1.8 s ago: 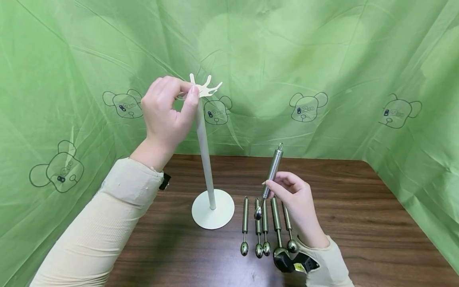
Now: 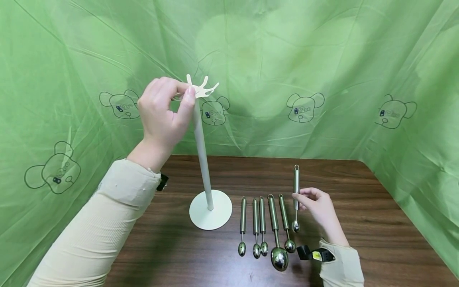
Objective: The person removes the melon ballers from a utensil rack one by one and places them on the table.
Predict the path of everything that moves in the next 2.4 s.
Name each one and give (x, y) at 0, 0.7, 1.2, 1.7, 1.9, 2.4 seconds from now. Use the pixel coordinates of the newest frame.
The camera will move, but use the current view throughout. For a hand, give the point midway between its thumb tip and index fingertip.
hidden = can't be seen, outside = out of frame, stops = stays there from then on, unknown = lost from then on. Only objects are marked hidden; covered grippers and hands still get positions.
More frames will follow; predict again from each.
small stainless steel melon baller: (296, 197) (296, 211) (296, 216) (296, 219) stops
right hand: (297, 195) (296, 210) (296, 216) (295, 219) (296, 219) (300, 214)

